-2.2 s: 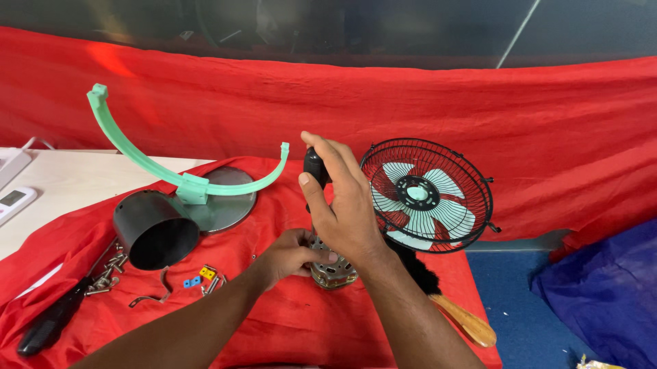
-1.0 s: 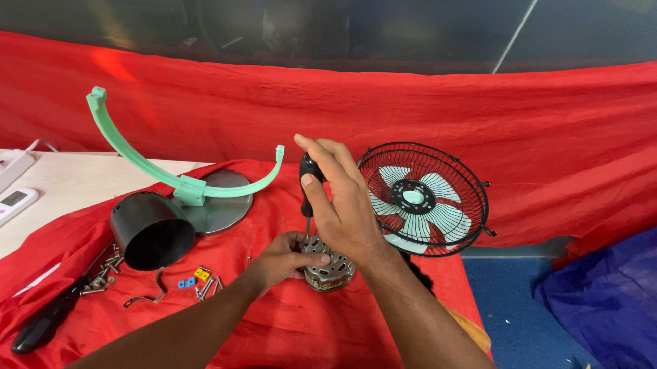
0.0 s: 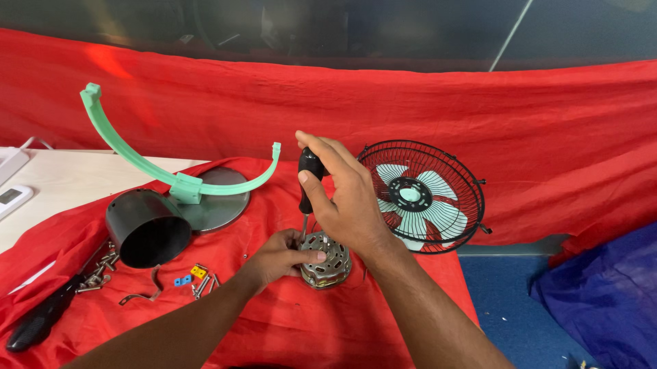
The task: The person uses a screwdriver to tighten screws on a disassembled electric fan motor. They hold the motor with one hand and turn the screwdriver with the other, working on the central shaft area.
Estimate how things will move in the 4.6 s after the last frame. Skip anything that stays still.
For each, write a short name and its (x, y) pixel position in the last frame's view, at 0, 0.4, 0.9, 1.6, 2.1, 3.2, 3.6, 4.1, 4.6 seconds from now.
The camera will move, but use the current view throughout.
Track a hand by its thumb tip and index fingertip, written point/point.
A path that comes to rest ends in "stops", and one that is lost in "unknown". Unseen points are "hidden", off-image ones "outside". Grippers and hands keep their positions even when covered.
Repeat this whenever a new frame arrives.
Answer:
right hand: (303, 172)/(301, 133) (294, 179)/(296, 142) (298, 177)/(303, 143) (307, 176)/(300, 139) (309, 178)/(302, 140) (305, 182)/(301, 145) (292, 185)/(296, 150) (287, 188)/(286, 158) (289, 185)/(283, 151)

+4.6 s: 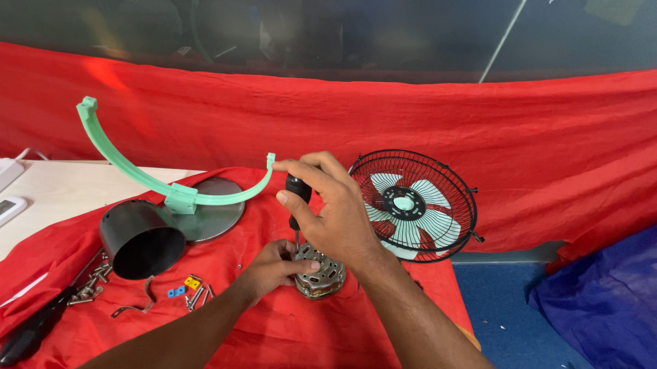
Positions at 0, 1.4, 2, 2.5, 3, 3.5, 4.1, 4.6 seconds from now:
right hand: (281, 197)/(275, 163) (292, 184)/(288, 151) (281, 191)/(278, 157) (285, 190)/(289, 160) (281, 195)/(279, 164) (279, 195)/(280, 165) (278, 196)/(281, 169) (281, 193)/(286, 163)

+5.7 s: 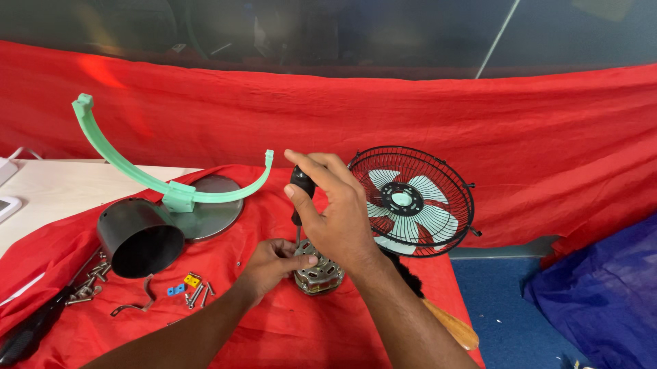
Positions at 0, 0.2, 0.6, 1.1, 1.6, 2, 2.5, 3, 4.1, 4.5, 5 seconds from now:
black-handled screwdriver: (300, 206) (299, 207) (299, 208) (299, 207) (303, 208) (306, 208) (305, 210) (306, 211) (304, 214) (308, 217) (309, 217)
right hand: (290, 188)/(289, 154) (290, 190)/(289, 154) (293, 190)/(289, 154) (297, 191)/(294, 149) (290, 196)/(289, 165) (307, 190)/(302, 151) (305, 195)/(299, 157) (302, 197)/(295, 165) (293, 202)/(295, 169) (308, 203)/(305, 162) (300, 204)/(305, 168)

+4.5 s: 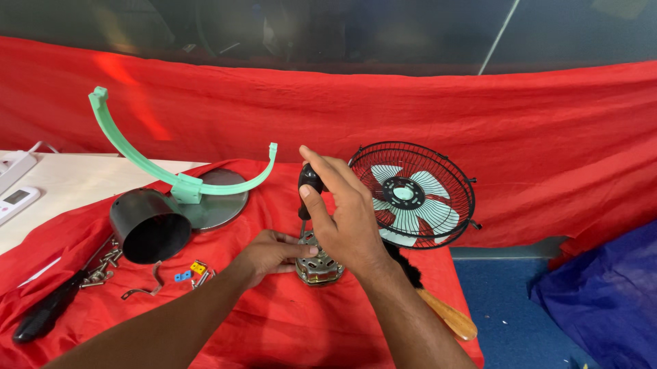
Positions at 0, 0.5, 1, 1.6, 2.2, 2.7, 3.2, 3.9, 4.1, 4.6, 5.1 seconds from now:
right hand: (306, 189)/(304, 149) (299, 189)/(303, 155) (301, 185)/(300, 149) (304, 186)/(301, 147) (299, 183)/(300, 152) (292, 186)/(291, 162) (302, 181)/(299, 149) (302, 185)/(299, 148) (289, 186)/(293, 157) (286, 186)/(281, 155) (286, 187)/(278, 148)

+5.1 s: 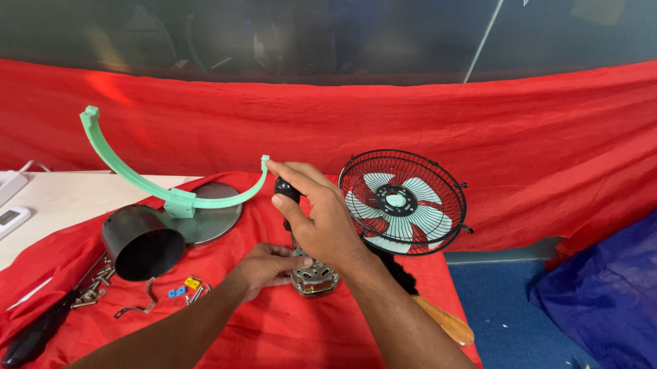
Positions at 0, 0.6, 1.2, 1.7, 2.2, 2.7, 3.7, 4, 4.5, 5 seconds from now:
right hand: (277, 199)/(268, 161) (284, 193)/(273, 162) (287, 186)/(277, 164) (276, 197)/(280, 172) (291, 184)/(290, 156) (289, 193)/(291, 154) (280, 196)/(281, 173) (273, 201)/(277, 180) (283, 189)/(283, 168) (288, 186)/(278, 163)

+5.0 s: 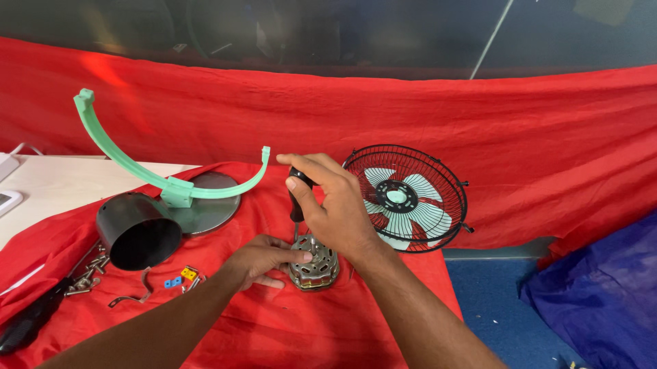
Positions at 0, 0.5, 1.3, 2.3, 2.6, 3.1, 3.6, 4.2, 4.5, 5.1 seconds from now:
left hand: (309, 257)/(299, 257) (309, 257)/(301, 256) (336, 270)/(324, 236) (334, 271)/(322, 238) (334, 272)/(324, 240) (334, 270)/(326, 238) (335, 273)/(319, 238) (334, 273)/(322, 236) (333, 270)/(320, 233) (335, 277)/(311, 248)
right hand: (290, 181)/(281, 157) (288, 183)/(284, 154) (288, 189)/(285, 161) (285, 190)/(286, 167) (283, 194)/(273, 161) (276, 194)/(284, 170) (288, 191)/(286, 169) (289, 189)/(285, 165) (277, 190)/(278, 166) (278, 192)/(279, 165)

